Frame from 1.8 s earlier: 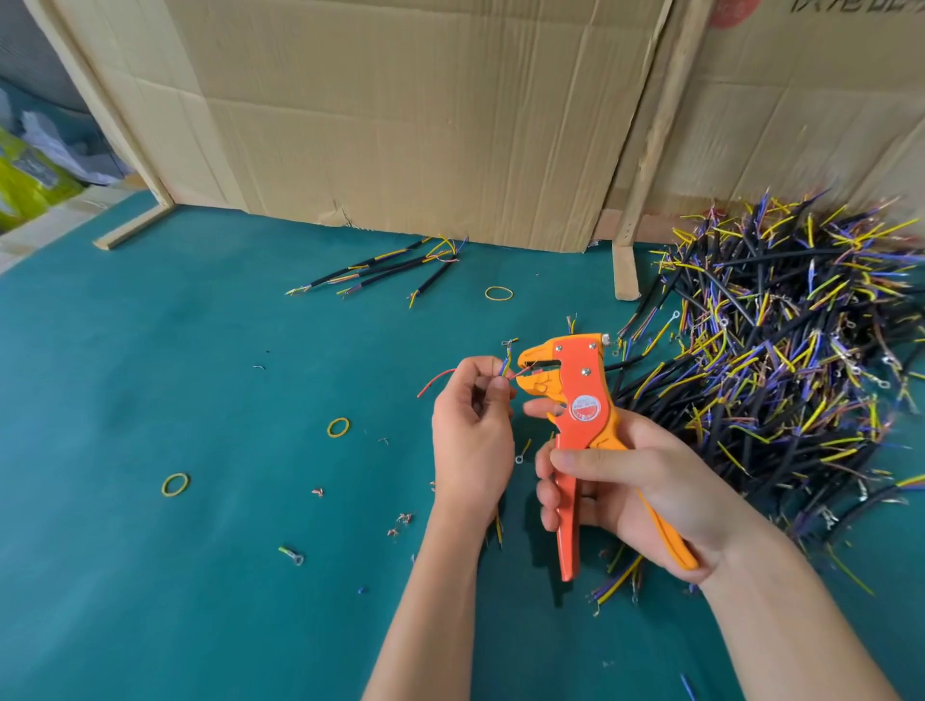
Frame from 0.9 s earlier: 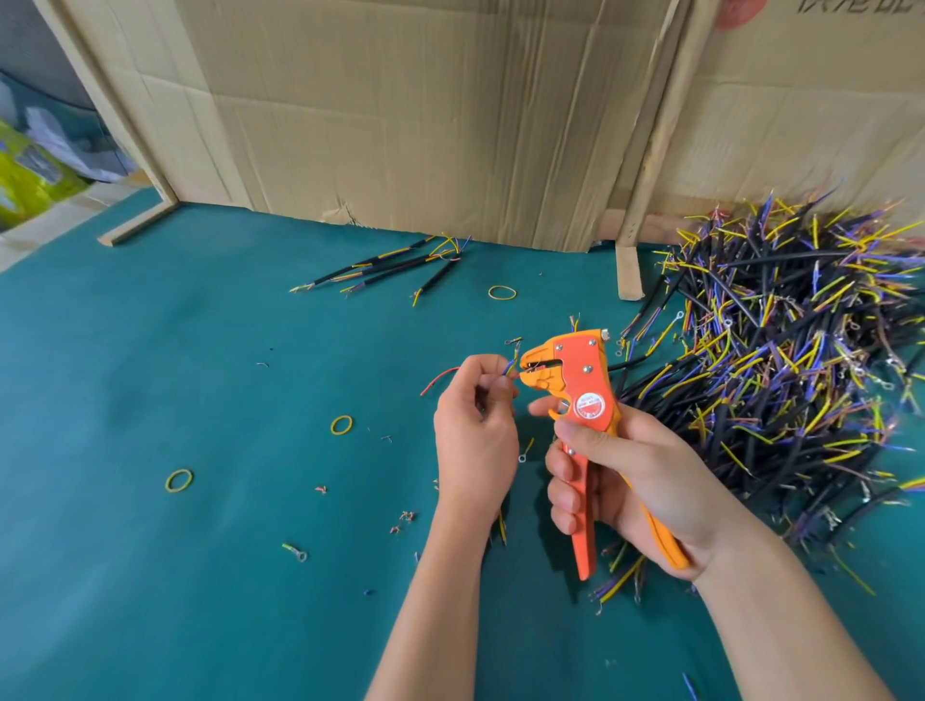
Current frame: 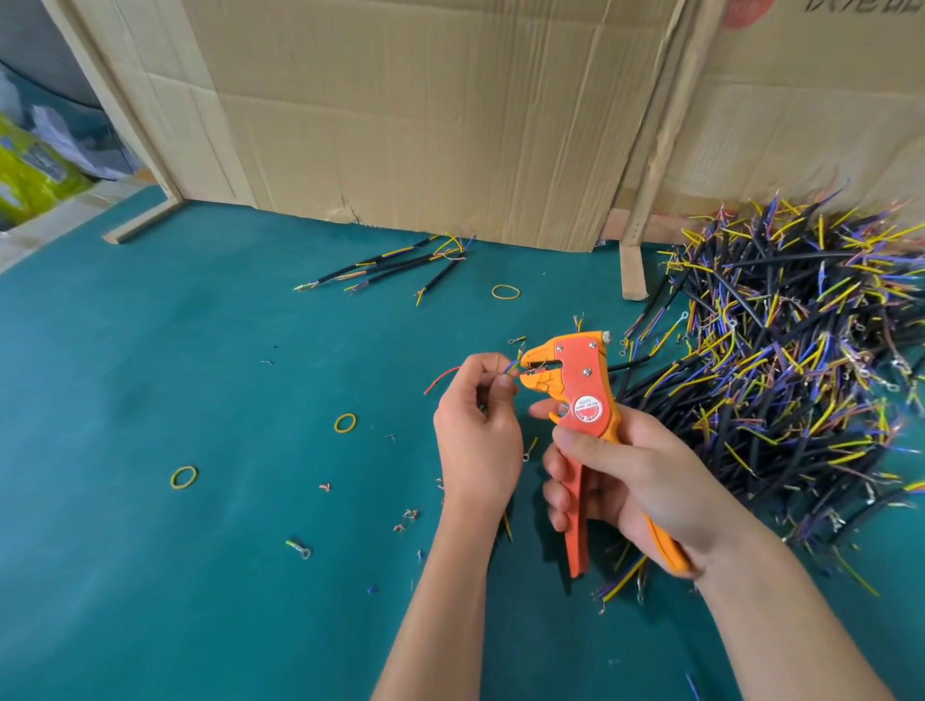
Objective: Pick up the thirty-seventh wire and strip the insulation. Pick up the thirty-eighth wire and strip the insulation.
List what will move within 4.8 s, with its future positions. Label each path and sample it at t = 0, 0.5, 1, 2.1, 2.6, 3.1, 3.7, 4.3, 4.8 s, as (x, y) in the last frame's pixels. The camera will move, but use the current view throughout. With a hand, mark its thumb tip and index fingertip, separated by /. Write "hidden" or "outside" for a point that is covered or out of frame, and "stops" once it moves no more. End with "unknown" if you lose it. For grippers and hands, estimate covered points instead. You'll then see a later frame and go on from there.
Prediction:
orange wire stripper: (585, 412) (591, 410) (613, 401) (565, 439) (559, 442) (575, 431) (676, 381) (646, 381) (627, 389)
short black multicore wire: (439, 276) (439, 276) (439, 276) (438, 293) (423, 442) (439, 404) (507, 390) (517, 428) (502, 399)
left hand: (496, 382)/(514, 385) (501, 381)/(517, 381) (506, 388)/(518, 382) (423, 332)/(407, 336) (396, 446)/(391, 460) (439, 378)/(449, 367) (502, 391)/(527, 366) (514, 368)/(531, 359) (516, 365)/(531, 361)
right hand: (550, 435)/(526, 413) (552, 430)/(526, 417) (564, 444)/(534, 429) (529, 504)/(491, 470) (526, 499)/(491, 470) (540, 484)/(499, 455) (648, 414)/(580, 384) (619, 417)/(560, 395) (600, 423)/(544, 409)

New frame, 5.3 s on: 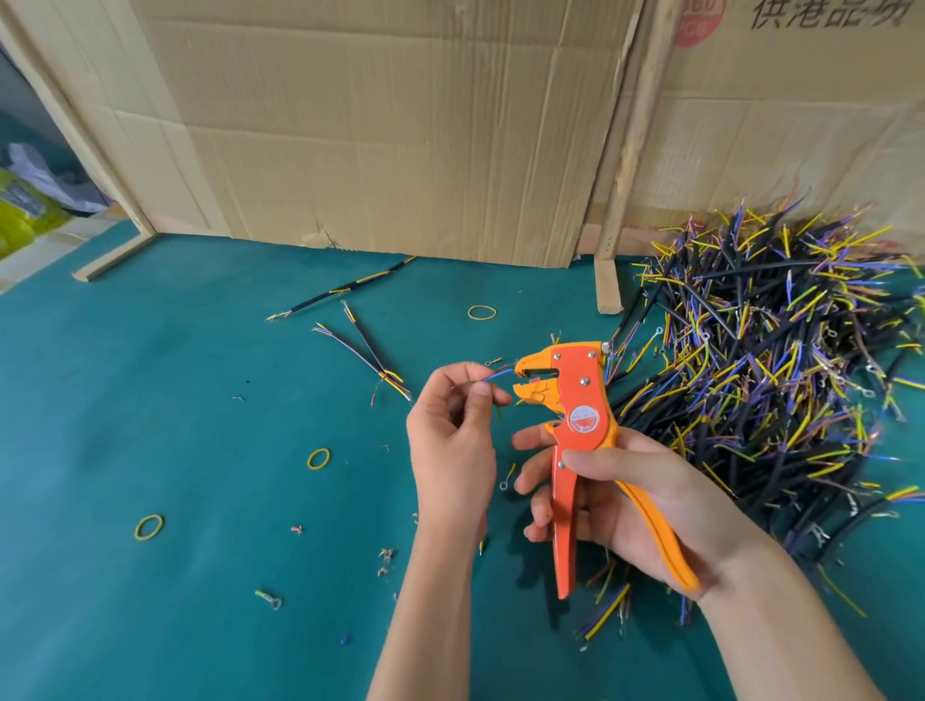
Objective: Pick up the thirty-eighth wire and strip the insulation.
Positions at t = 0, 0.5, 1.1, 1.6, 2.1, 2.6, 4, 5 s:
orange wire stripper: (584, 422) (591, 424) (588, 424) (588, 424) (594, 419) (605, 402) (581, 423) (584, 423)
left hand: (476, 387)/(490, 382) (488, 389)/(509, 388) (480, 389)/(504, 384) (484, 390)/(510, 383) (492, 390)/(508, 382) (485, 385)/(496, 391) stops
right hand: (553, 465)/(511, 450) (547, 467)/(516, 456) (544, 484)/(516, 453) (542, 464)/(514, 457) (544, 449)/(517, 453) (560, 443)/(533, 416) (538, 436)/(504, 439) (532, 442)/(506, 437)

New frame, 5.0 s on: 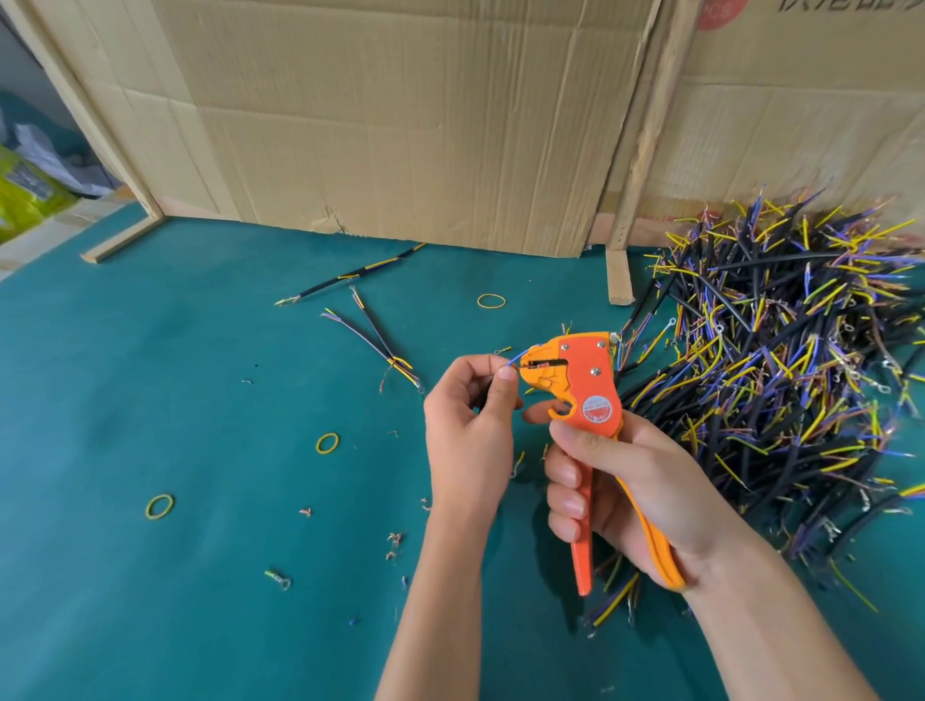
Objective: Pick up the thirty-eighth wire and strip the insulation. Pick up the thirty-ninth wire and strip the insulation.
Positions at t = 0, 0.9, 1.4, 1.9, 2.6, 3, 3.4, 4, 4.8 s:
orange wire stripper: (597, 412) (669, 395) (626, 405) (602, 409) (704, 378) (721, 373) (649, 404) (661, 395) (644, 390)
short black multicore wire: (478, 405) (561, 363) hidden hidden hidden hidden hidden hidden hidden
short black multicore wire: (376, 328) (376, 328) (371, 330) (404, 297) (611, 427) (580, 410) (490, 351) (474, 429) (502, 419)
left hand: (504, 368)/(513, 382) (575, 345)/(581, 342) (385, 352)/(362, 347) (403, 323)/(402, 348) (586, 493)/(572, 479) (506, 467)/(495, 467) (414, 289)/(410, 280) (461, 368)/(459, 359) (517, 385)/(517, 370)
right hand: (544, 429)/(517, 425) (632, 433)/(579, 401) (584, 460)/(541, 419) (558, 463)/(519, 426) (662, 403)/(590, 363) (682, 391)/(611, 352) (633, 461)/(543, 402) (644, 439)/(559, 384) (609, 430)/(552, 379)

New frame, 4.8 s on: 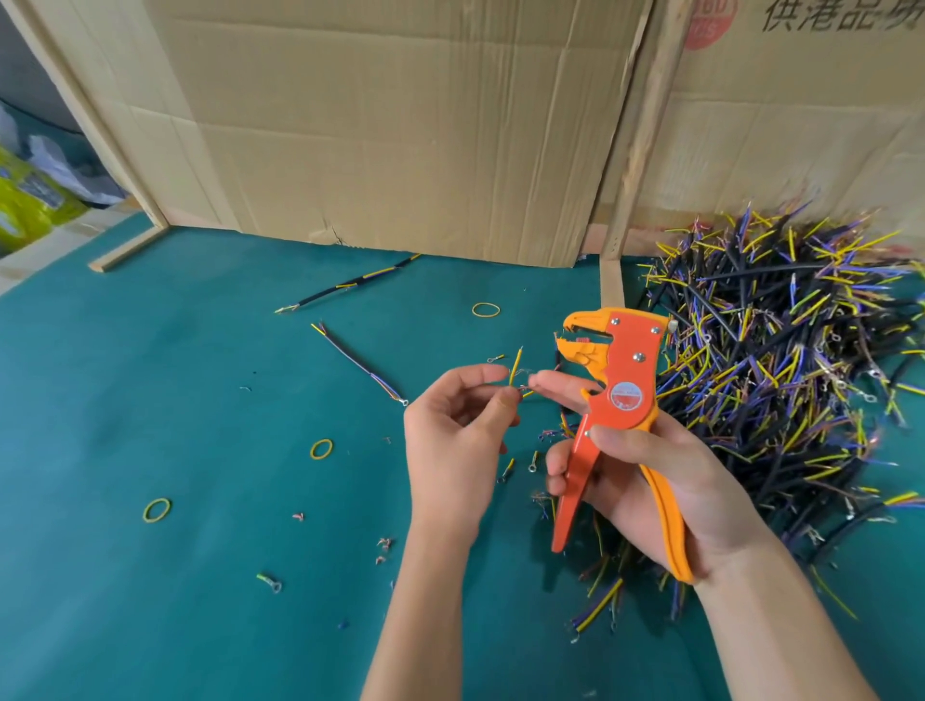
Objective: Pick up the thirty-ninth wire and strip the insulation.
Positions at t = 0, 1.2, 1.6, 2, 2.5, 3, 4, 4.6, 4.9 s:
orange wire stripper: (624, 399) (595, 431) (594, 430) (587, 420) (577, 413) (536, 438) (541, 435) (554, 426) (555, 422)
short black multicore wire: (484, 426) (450, 418) (452, 417) (450, 419) (413, 413) (404, 416) (405, 411) (417, 413) (426, 416)
left hand: (505, 393)/(505, 379) (476, 394)/(491, 406) (478, 394)/(490, 408) (478, 382)/(495, 391) (432, 370)/(452, 375) (420, 371)/(437, 368) (440, 372)/(461, 371) (457, 373)/(474, 378) (464, 374)/(478, 375)
right hand: (588, 438)/(538, 388) (567, 482)/(511, 453) (552, 441)/(506, 452) (531, 452)/(496, 436) (555, 443)/(516, 426) (494, 457)/(467, 426) (475, 501)/(493, 485) (474, 488)/(528, 481) (489, 486)/(510, 462)

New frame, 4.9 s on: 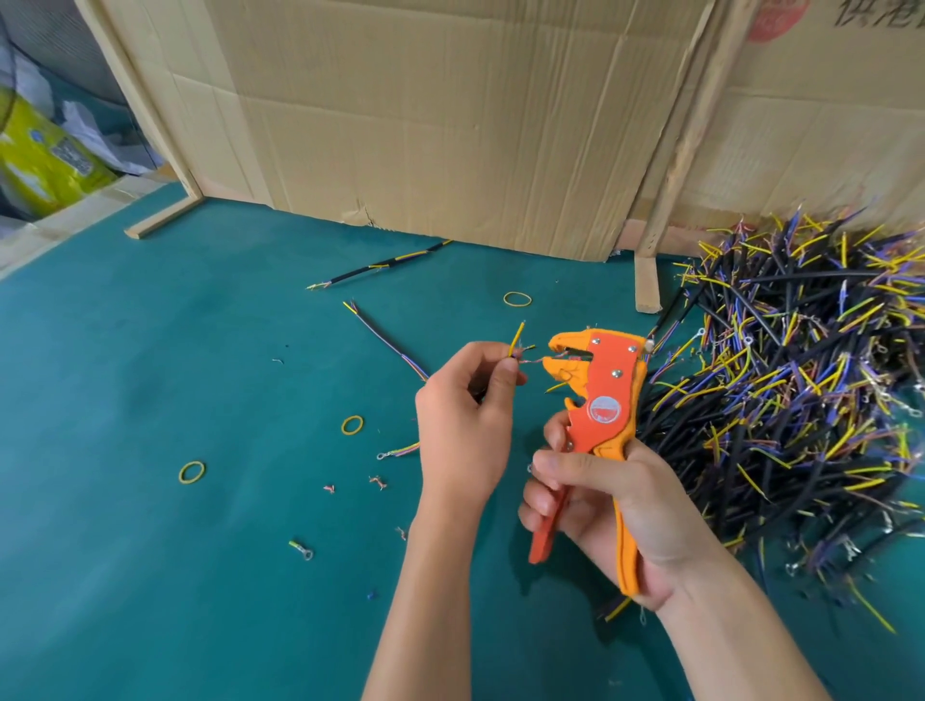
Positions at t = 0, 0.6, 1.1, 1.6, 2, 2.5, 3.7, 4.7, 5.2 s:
orange wire stripper: (603, 412) (647, 393) (641, 391) (663, 386) (631, 395) (593, 404) (578, 424) (590, 421) (635, 402)
left hand: (503, 361)/(517, 362) (513, 374)/(524, 379) (512, 365)/(515, 363) (494, 375)/(511, 353) (498, 384)/(530, 371) (512, 362)/(513, 360) (504, 377)/(512, 375) (516, 381)/(520, 380) (506, 375)/(527, 369)
right hand: (533, 470)/(551, 449) (581, 429)/(553, 371) (581, 426)/(551, 376) (603, 418)/(569, 367) (574, 437)/(536, 381) (535, 443)/(513, 389) (532, 471)/(505, 451) (527, 438)/(529, 457) (570, 432)/(558, 414)

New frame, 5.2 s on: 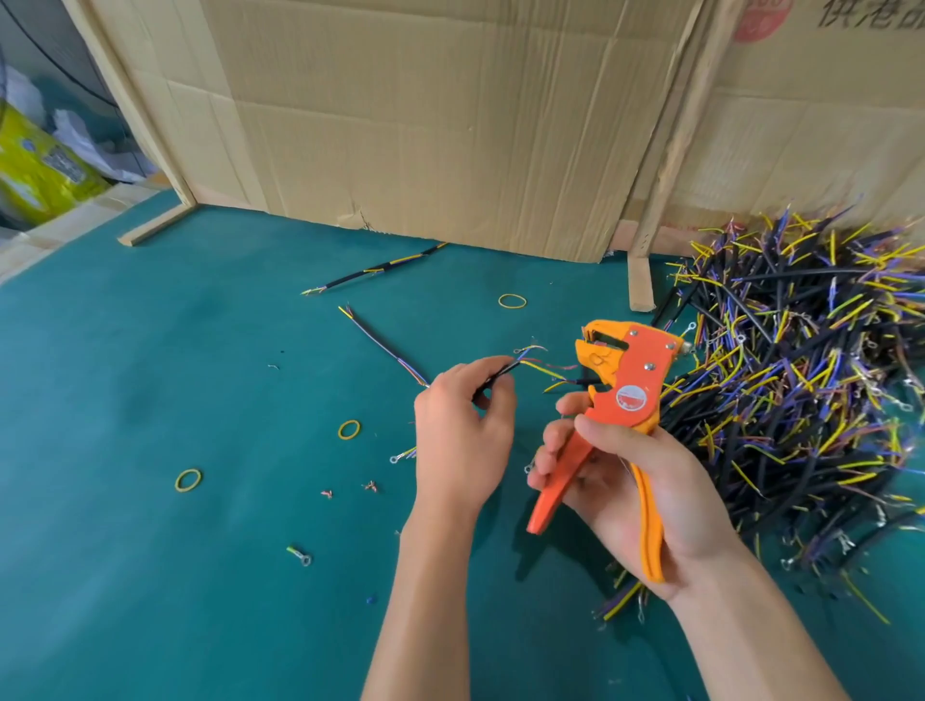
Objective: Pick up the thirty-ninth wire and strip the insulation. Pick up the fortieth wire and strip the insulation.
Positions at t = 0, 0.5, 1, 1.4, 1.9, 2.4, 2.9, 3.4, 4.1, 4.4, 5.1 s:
orange wire stripper: (629, 400) (589, 430) (559, 439) (559, 439) (588, 417) (803, 455) (826, 479) (788, 478) (735, 484) (737, 480) (753, 469)
short black multicore wire: (478, 393) (637, 217) hidden hidden hidden hidden hidden hidden hidden hidden hidden
short black multicore wire: (383, 345) (383, 345) (382, 347) (403, 350) (521, 354) (689, 516) (677, 523) (629, 525) (592, 526) (604, 525) (592, 515)
left hand: (502, 377)/(522, 370) (637, 221)/(655, 225) (395, 361)/(399, 346) (373, 374)/(376, 366) (473, 410)/(490, 398) (659, 548)/(665, 523) (664, 480)/(676, 464) (634, 471)/(648, 441) (619, 455)/(613, 441) (630, 449)/(617, 440) (588, 426)/(589, 430)
right hand: (565, 432)/(553, 414) (522, 458)/(509, 439) (514, 480)/(488, 461) (512, 471)/(493, 460) (540, 456)/(517, 430) (735, 512)/(664, 439) (777, 541)/(680, 441) (747, 534)/(661, 432) (684, 530)/(620, 442) (690, 529)/(628, 439) (724, 540)/(655, 441)

